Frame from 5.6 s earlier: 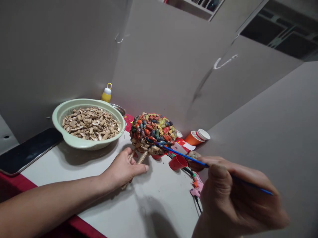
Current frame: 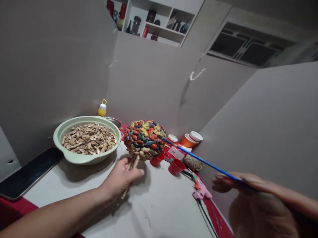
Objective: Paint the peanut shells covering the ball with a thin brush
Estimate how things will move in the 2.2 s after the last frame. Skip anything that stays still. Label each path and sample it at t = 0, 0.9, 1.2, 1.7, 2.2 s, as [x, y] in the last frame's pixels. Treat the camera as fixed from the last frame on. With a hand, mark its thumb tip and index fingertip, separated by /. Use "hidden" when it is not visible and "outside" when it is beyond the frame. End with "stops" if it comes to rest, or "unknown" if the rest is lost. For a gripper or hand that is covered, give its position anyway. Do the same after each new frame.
painted peanut-shell ball with twine-wrapped legs: [145, 141] [146, 138] [147, 140] [150, 141] [144, 133]
thin blue paintbrush: [226, 174] [221, 160] [214, 158] [213, 159] [197, 150]
left hand: [145, 171]/[141, 163] [150, 169]/[140, 163] [150, 170]/[142, 165] [152, 173]/[142, 167] [150, 166]/[133, 167]
right hand: [250, 188]/[247, 187] [227, 158]/[220, 160] [225, 159]/[215, 159] [223, 159]/[213, 159] [204, 146]/[197, 148]

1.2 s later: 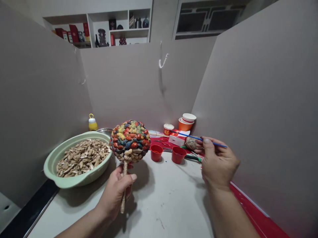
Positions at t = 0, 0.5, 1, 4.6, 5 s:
painted peanut-shell ball with twine-wrapped legs: [130, 143] [132, 143] [123, 138] [120, 140] [122, 143]
thin blue paintbrush: [198, 139] [198, 140] [183, 136] [159, 132] [171, 123]
left hand: [137, 173]/[133, 170] [138, 175]/[133, 171] [135, 169]/[123, 175] [130, 163]/[125, 160] [130, 167]/[126, 165]
right hand: [205, 137]/[202, 139] [203, 137]/[200, 139] [186, 130]/[183, 133] [160, 129]/[161, 127] [179, 123]/[181, 123]

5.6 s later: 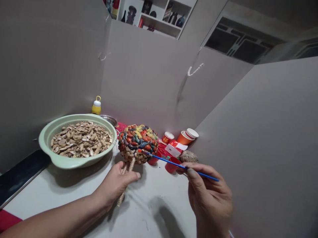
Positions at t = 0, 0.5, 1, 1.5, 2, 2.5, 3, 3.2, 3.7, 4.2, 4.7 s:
thin blue paintbrush: [179, 165] [181, 165] [179, 168] [182, 167] [183, 172] [181, 180] [186, 180] [181, 184] [172, 187] [181, 187] [186, 178]
right hand: [187, 170]/[189, 168] [190, 168]/[191, 166] [185, 171]/[187, 169] [190, 169]/[190, 168] [189, 180]/[191, 176] [184, 188]/[184, 184] [187, 190]/[191, 186] [179, 195]/[180, 191] [174, 197]/[172, 196] [184, 194]/[181, 192] [187, 182]/[190, 180]

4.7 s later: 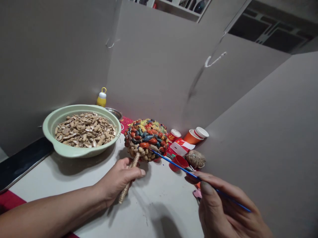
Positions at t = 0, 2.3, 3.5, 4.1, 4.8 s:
painted peanut-shell ball with twine-wrapped legs: [146, 141] [149, 140] [154, 146] [156, 147] [152, 143]
thin blue paintbrush: [197, 178] [223, 186] [215, 183] [220, 183] [227, 189]
left hand: [147, 172]/[139, 167] [148, 179]/[143, 165] [147, 184]/[144, 173] [149, 185]/[143, 174] [149, 182]/[142, 170]
right hand: [198, 183]/[202, 180] [243, 195]/[233, 192] [226, 189]/[226, 188] [229, 189]/[229, 189] [235, 197]/[240, 197]

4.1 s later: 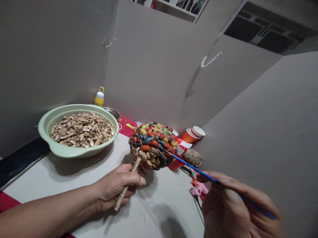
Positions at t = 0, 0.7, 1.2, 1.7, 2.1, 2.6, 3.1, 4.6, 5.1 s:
painted peanut-shell ball with twine-wrapped legs: [153, 146] [149, 143] [147, 140] [148, 140] [149, 142] [142, 141] [145, 143] [149, 145] [149, 145]
thin blue paintbrush: [214, 180] [220, 186] [205, 193] [198, 195] [216, 195] [208, 191] [211, 193] [208, 201] [200, 199]
left hand: [145, 184]/[140, 173] [146, 181]/[140, 169] [147, 179]/[140, 164] [146, 178]/[138, 167] [136, 186]/[137, 175] [138, 183]/[136, 176] [139, 182]/[133, 178] [141, 184]/[134, 179] [141, 182]/[136, 175]
right hand: [223, 186]/[223, 186] [228, 194]/[233, 193] [215, 206]/[218, 207] [208, 207]/[217, 213] [226, 209]/[233, 210] [217, 208]/[211, 206] [224, 210]/[227, 215] [207, 200]/[210, 204] [209, 206]/[204, 206]

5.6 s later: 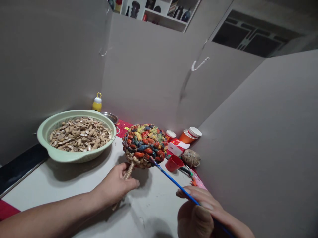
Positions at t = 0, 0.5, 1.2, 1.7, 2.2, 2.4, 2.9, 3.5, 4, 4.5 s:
thin blue paintbrush: [190, 196] [215, 199] [227, 207] [221, 200] [221, 202] [212, 201] [210, 199] [213, 201] [218, 202] [220, 203]
left hand: [138, 183]/[135, 177] [140, 184]/[134, 178] [139, 184]/[138, 176] [137, 182]/[138, 174] [139, 178]/[139, 164] [140, 179]/[140, 163] [140, 175]/[137, 159] [138, 175]/[136, 157] [141, 176]/[138, 160] [142, 177]/[138, 161]
right hand: [197, 206]/[196, 207] [227, 210]/[219, 211] [223, 205]/[232, 210] [211, 193]/[221, 199] [209, 196]/[216, 198] [198, 195]/[205, 196] [197, 193]/[199, 196] [199, 194]/[204, 194] [199, 193]/[212, 196] [202, 191]/[212, 195]

